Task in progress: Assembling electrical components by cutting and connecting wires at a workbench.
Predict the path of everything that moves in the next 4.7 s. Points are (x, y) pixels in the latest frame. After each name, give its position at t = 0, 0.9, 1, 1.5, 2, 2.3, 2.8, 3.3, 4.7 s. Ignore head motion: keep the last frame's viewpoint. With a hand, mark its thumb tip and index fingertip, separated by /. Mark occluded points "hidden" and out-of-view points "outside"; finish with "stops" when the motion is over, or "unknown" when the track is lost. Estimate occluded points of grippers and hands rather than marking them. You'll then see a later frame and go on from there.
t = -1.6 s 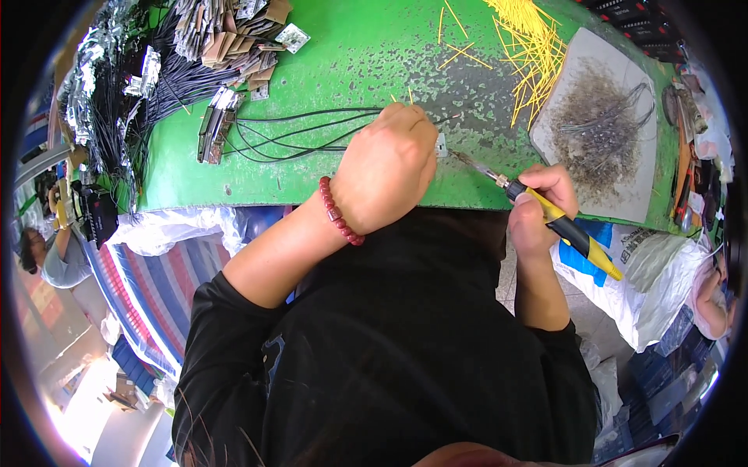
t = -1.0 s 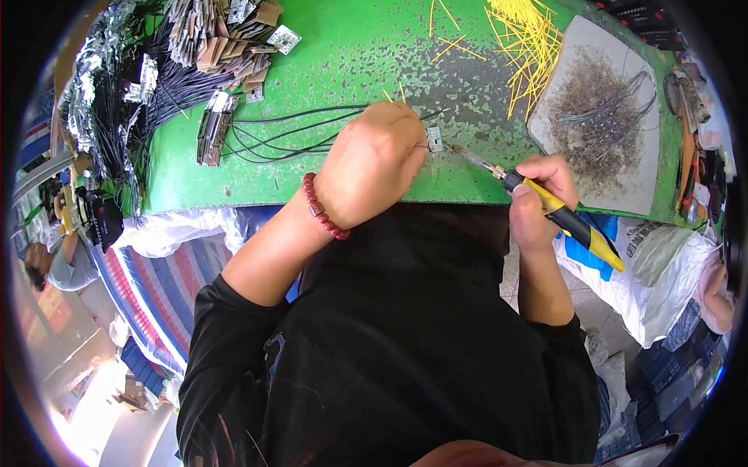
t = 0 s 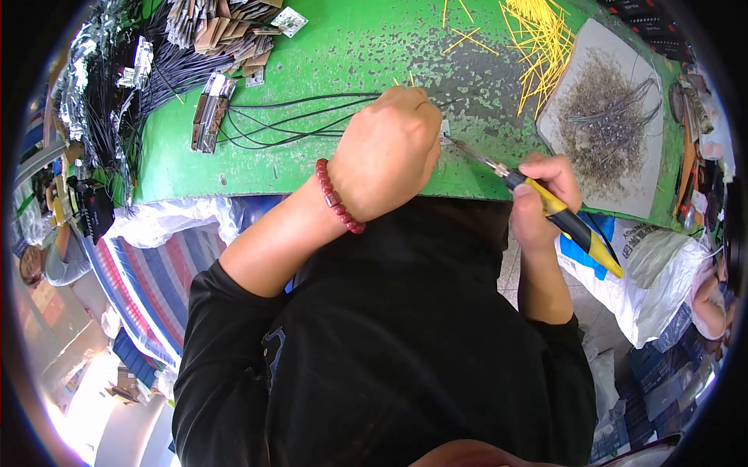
yellow and black soldering iron: (553, 208) (563, 198) (561, 185) (519, 146) (517, 173) (511, 166) (507, 167) (632, 236) (564, 206)
right hand: (518, 183)/(527, 171) (541, 170)/(548, 145) (530, 150)/(538, 116) (475, 109)/(478, 74) (470, 133)/(483, 103) (464, 126)/(472, 97) (468, 126)/(476, 97) (627, 207)/(631, 191) (530, 180)/(536, 170)

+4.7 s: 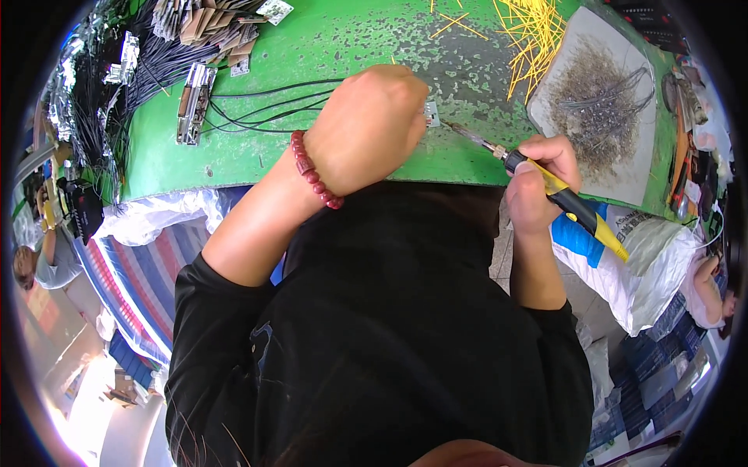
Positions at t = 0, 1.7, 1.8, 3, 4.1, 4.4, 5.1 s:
yellow and black soldering iron: (556, 190) (555, 190) (555, 190) (547, 184) (524, 186) (527, 174) (529, 172)
black wire harness with small circuit board: (298, 104) (299, 99) (299, 100) (300, 103) (283, 94) (208, 132) (208, 132)
left hand: (414, 109)/(405, 110) (413, 110)/(402, 109) (413, 110)/(402, 110) (419, 111)/(405, 110) (409, 121)/(402, 118) (402, 75)/(400, 60) outside
right hand: (521, 164)/(527, 154) (512, 158)/(520, 152) (513, 158)/(521, 152) (505, 154)/(513, 146) (485, 138)/(488, 116) (497, 135)/(500, 114) (503, 121)/(502, 105)

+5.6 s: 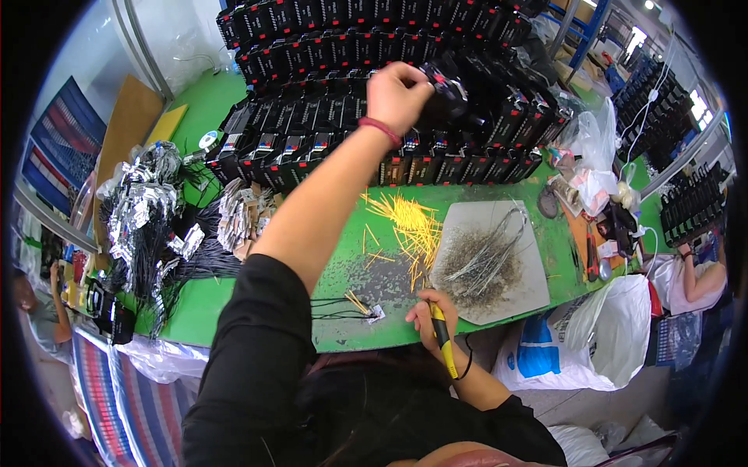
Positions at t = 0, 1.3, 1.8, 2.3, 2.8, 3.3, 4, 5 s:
yellow and black soldering iron: (441, 329) (403, 275) (382, 235) (410, 320) (416, 330) (418, 329) (413, 335) (436, 321)
black plastic housing with lead wire: (450, 93) (364, 272) (327, 252) (326, 267) stops
left hand: (430, 89)/(425, 81) (333, 283)/(326, 250) (346, 300)/(351, 292) (368, 314)/(366, 309) (368, 312)/(364, 310) (369, 314)/(365, 312) (367, 311)/(365, 310) (386, 312)/(379, 310)
right hand: (418, 303)/(418, 294) (398, 249)/(384, 244) (369, 216)/(360, 218) (383, 301)/(383, 286) (390, 311)/(393, 295) (390, 312)/(393, 295) (387, 316)/(389, 304) (402, 298)/(409, 275)

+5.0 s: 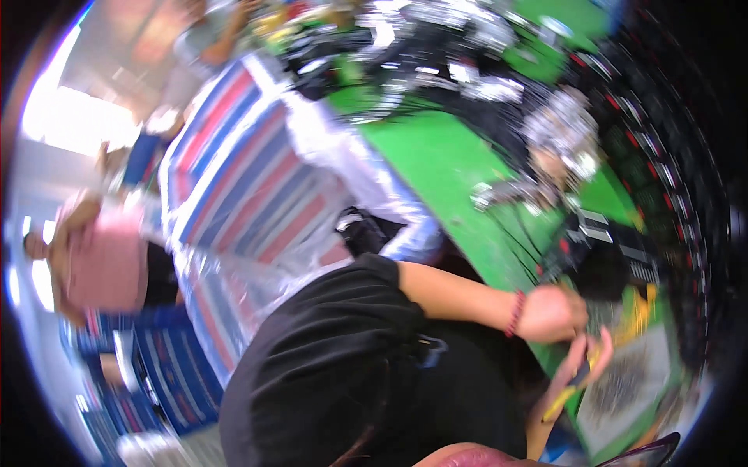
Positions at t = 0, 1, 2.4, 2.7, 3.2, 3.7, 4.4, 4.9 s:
yellow and black soldering iron: (575, 379) (574, 371) (561, 357) (559, 358) (572, 377) (583, 442) (584, 438) (580, 411)
left hand: (569, 337)/(568, 329) (567, 327)/(565, 317) (558, 320)/(565, 320) (560, 319)/(564, 319) (565, 315)/(564, 315) stops
right hand: (582, 337)/(603, 328) (582, 331)/(603, 321) (558, 336)/(583, 321) (558, 335)/(583, 320) (576, 348)/(599, 338) (593, 421)/(603, 418) (590, 414)/(599, 411) (582, 390)/(588, 387)

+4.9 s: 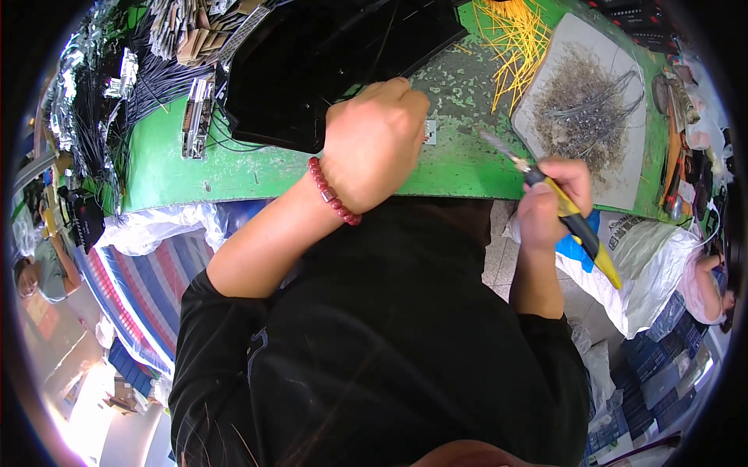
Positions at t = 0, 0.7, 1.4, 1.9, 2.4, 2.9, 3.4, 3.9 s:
yellow and black soldering iron: (563, 208) (535, 200) (533, 203) (531, 205) (540, 207) (530, 216) (523, 216) (464, 172)
right hand: (539, 180)/(547, 167) (494, 171)/(506, 157) (491, 177)/(504, 164) (490, 178)/(504, 164) (503, 177)/(516, 164) (492, 190)/(511, 173) (485, 189)/(503, 171) (439, 144)/(432, 110)

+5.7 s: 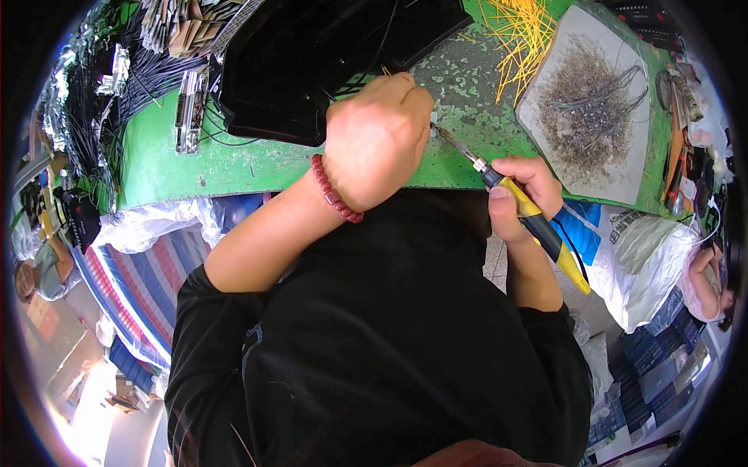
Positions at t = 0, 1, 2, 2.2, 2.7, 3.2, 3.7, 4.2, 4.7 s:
yellow and black soldering iron: (528, 211) (483, 174) (480, 184) (483, 183) (516, 211) (519, 201) (536, 188) (538, 190) (522, 199)
right hand: (491, 184)/(496, 163) (446, 130)/(457, 108) (458, 132)/(460, 123) (459, 133)/(462, 123) (453, 185)/(488, 147) (470, 150)/(499, 124) (473, 167)/(510, 114) (472, 174)/(516, 117) (466, 164)/(499, 133)

